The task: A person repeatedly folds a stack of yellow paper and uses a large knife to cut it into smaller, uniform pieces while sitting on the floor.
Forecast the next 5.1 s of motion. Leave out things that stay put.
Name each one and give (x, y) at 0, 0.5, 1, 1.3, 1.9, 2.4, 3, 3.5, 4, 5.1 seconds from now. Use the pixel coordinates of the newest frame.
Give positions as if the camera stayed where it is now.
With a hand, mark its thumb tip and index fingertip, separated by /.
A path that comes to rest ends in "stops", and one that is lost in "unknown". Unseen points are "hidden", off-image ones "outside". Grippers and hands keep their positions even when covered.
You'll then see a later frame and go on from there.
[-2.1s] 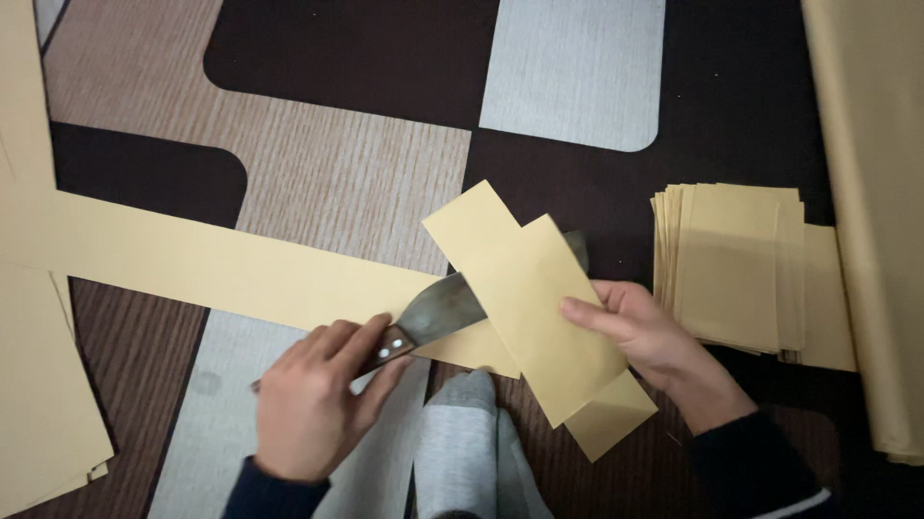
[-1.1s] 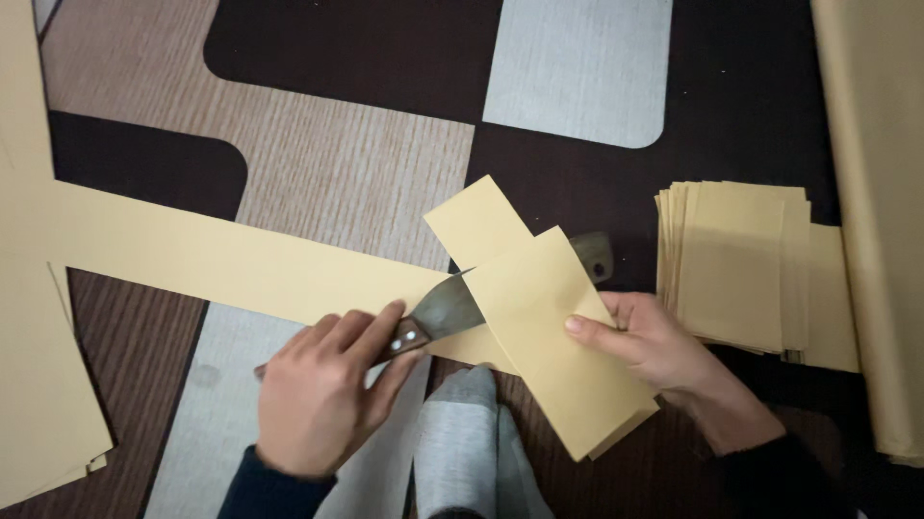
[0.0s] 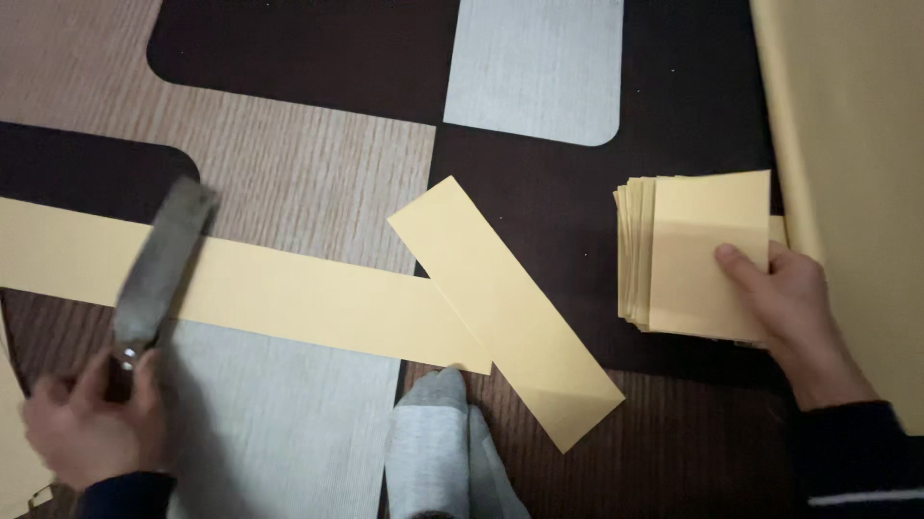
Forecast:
short yellow paper strip: (504, 310) (504, 310) (507, 312) (513, 314) (458, 317) (445, 285) (456, 300) (456, 298) (450, 305) (448, 304)
left hand: (152, 354)/(115, 349) (444, 322)/(447, 306) (481, 313)/(482, 296) (480, 315)/(483, 296) (338, 247)/(345, 289) (408, 312)/(418, 271) (463, 348)/(487, 318) (470, 345)/(483, 314) (398, 315)/(416, 272) (395, 319)/(407, 265)
right hand: (720, 251)/(725, 255) (659, 321)/(671, 324) (584, 392)/(615, 371) (594, 390)/(590, 380) (565, 379)/(559, 367) (507, 295)/(505, 298) stops

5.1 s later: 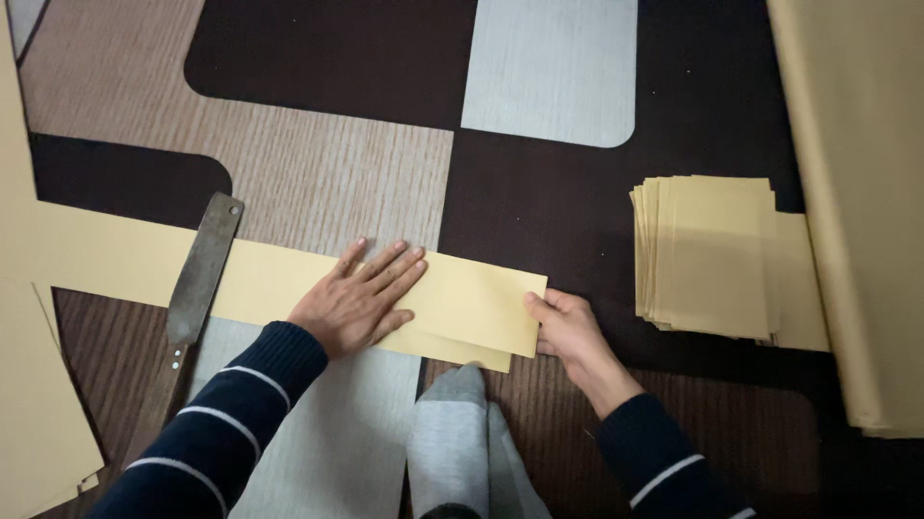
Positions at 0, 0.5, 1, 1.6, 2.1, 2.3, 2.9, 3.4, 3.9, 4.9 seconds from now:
large knife with wooden handle: (189, 311) (189, 311) (189, 311) (255, 292) (395, 329) (389, 332) (383, 334) (449, 322) (428, 318) (434, 317)
short yellow paper strip: (465, 303) (493, 304) (549, 338) (581, 329) (596, 330) (591, 333) (588, 334) (551, 350) (563, 348) (569, 375)
left hand: (415, 316)/(425, 264) (439, 271)/(442, 288) (373, 314)/(359, 296) (244, 375)/(216, 349) (334, 391)/(324, 346) (329, 392)/(320, 348) (324, 394)/(314, 345) (415, 368)/(405, 321) (386, 371)/(377, 325) (389, 365)/(383, 317)
right hand: (524, 293)/(521, 295) (560, 312)/(540, 309) (554, 328)/(541, 325) (589, 313)/(562, 316) (601, 312)/(574, 313) (602, 314)/(581, 318) (599, 318)/(571, 321) (562, 338)/(547, 342) (571, 335)/(554, 332) (570, 361)/(558, 366)

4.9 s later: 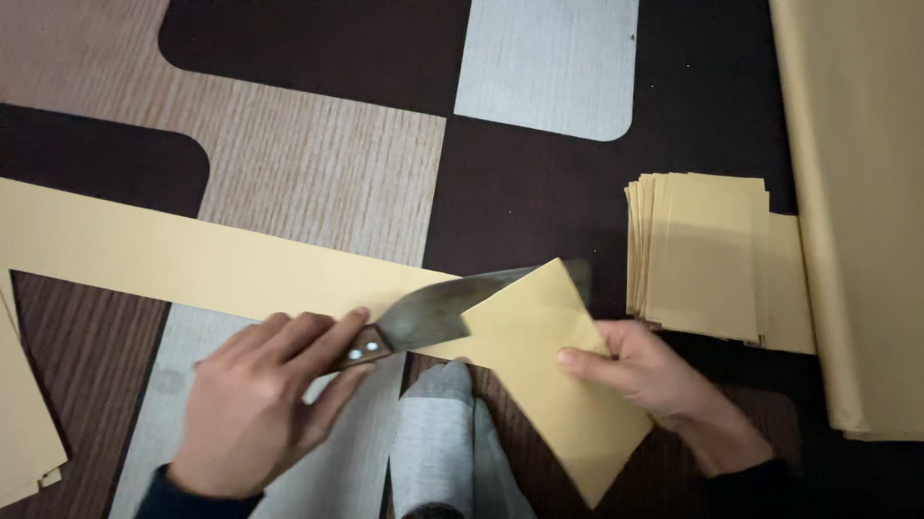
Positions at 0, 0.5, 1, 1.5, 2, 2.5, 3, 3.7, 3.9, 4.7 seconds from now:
large knife with wooden handle: (420, 316) (130, 322) (19, 474) (9, 464) stops
short yellow paper strip: (557, 375) (717, 264) (703, 252) stops
long yellow paper strip: (206, 265) (206, 265) (206, 265) (206, 265) (207, 261) (207, 264) (205, 264) (270, 269) (302, 293) (394, 278)
left hand: (371, 364)/(366, 313) (139, 383)/(106, 367) (86, 511)/(54, 452) (384, 337)/(390, 321) (390, 335)/(397, 318) (392, 334)/(398, 317) (395, 334)/(398, 317) (283, 316)/(323, 337) (182, 295)/(210, 290) (403, 330)/(430, 294)
right hand: (559, 361)/(546, 365) (717, 265)/(726, 271) (717, 243)/(779, 224) (518, 312)/(518, 277) (490, 315)/(509, 294) (490, 313)/(497, 316) (493, 314)/(493, 319) (548, 319)/(540, 318) (583, 340)/(575, 344) (519, 306)/(510, 307)

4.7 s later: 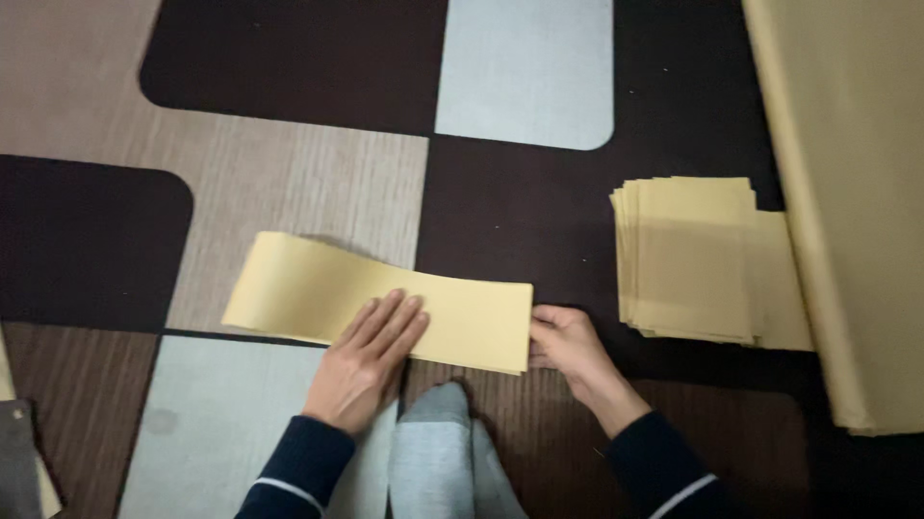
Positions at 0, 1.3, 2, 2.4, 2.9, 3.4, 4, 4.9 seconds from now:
large knife with wooden handle: (17, 483) (17, 483) (17, 483) (17, 483) (17, 483) (17, 483) (17, 483) (11, 508)
long yellow paper strip: (381, 306) (377, 304) (399, 322) (402, 323) (400, 321) (410, 321) (467, 321) (565, 316)
left hand: (399, 351)/(424, 314) (402, 350)/(426, 318) (292, 344)/(291, 297) (268, 342)/(277, 301) (266, 337)/(278, 294) (285, 309)/(251, 273) (402, 271)/(397, 259) outside
right hand: (516, 318)/(507, 319) (512, 310)/(509, 318) (535, 312)/(536, 317) (534, 312)/(535, 317) (537, 312)/(540, 317) (541, 313)/(541, 321) (550, 346)/(577, 269) (569, 294)/(548, 303)

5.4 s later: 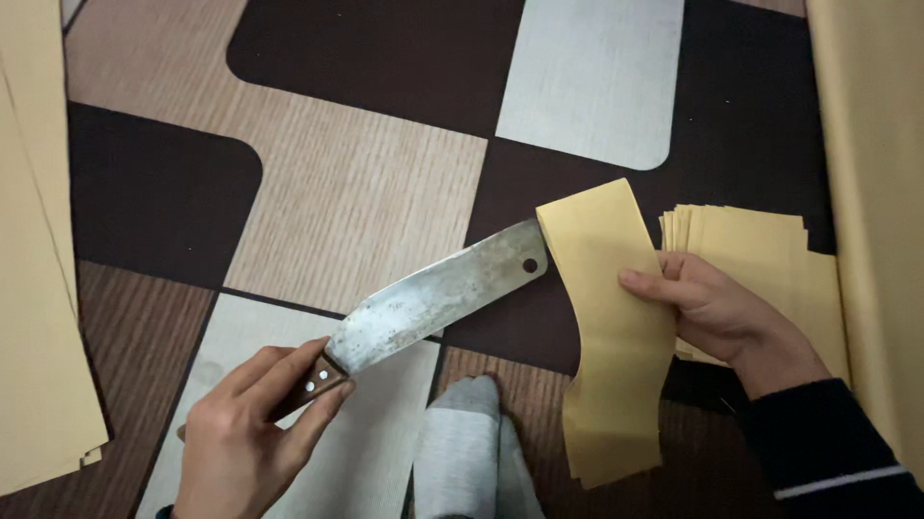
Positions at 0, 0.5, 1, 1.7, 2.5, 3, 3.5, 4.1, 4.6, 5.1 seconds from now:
large knife with wooden handle: (390, 321) (383, 324) (379, 321) (392, 303) (420, 303) (194, 244) (216, 290) stops
long yellow paper strip: (616, 329) (602, 329) (593, 332) (567, 334) (552, 352) (551, 333) (523, 330) (461, 286) (405, 294) (454, 318)
left hand: (344, 387)/(327, 342) (337, 382)/(322, 342) (336, 379)/(321, 337) (353, 354)/(334, 306) (392, 346)/(371, 299) (200, 301)/(168, 286) (437, 282)/(431, 271) (351, 258)/(352, 250) (299, 309)/(289, 293) (469, 359)/(472, 351)
right hand: (624, 280)/(605, 296) (601, 280)/(577, 287) (588, 289)/(569, 295) (567, 301)/(553, 302) (545, 334)/(530, 337) (548, 299)/(534, 295) (498, 287)/(502, 277) (513, 274)/(520, 235) (519, 314)/(515, 315) (521, 299)/(500, 312)

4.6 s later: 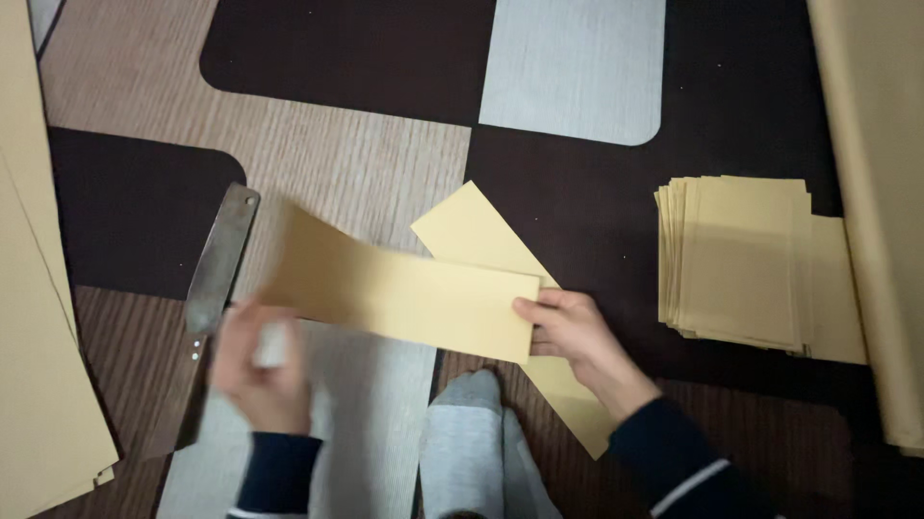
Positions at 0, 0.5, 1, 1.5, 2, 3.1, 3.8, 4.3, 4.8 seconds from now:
large knife with wooden handle: (208, 303) (208, 303) (208, 303) (208, 303) (208, 303) (208, 303) (206, 305) (358, 348) (375, 346)
long yellow paper strip: (397, 293) (449, 312) (452, 313) (448, 312) (449, 315) (471, 344) (534, 346) (587, 318) (550, 339)
left hand: (290, 316)/(278, 301) (466, 353)/(469, 344) (475, 361)/(474, 343) (395, 327)/(404, 287) (389, 333)/(402, 290) (412, 299)/(419, 315) (214, 366)/(183, 360) (305, 416)/(291, 365) (336, 402)/(326, 355)
right hand: (515, 304)/(512, 304) (516, 288)/(497, 303) (508, 306)/(495, 310) (508, 302)/(503, 307) (508, 301)/(504, 307) (545, 332)/(527, 335) (549, 330)/(530, 339) (599, 311)/(575, 311) (568, 331)/(545, 331)

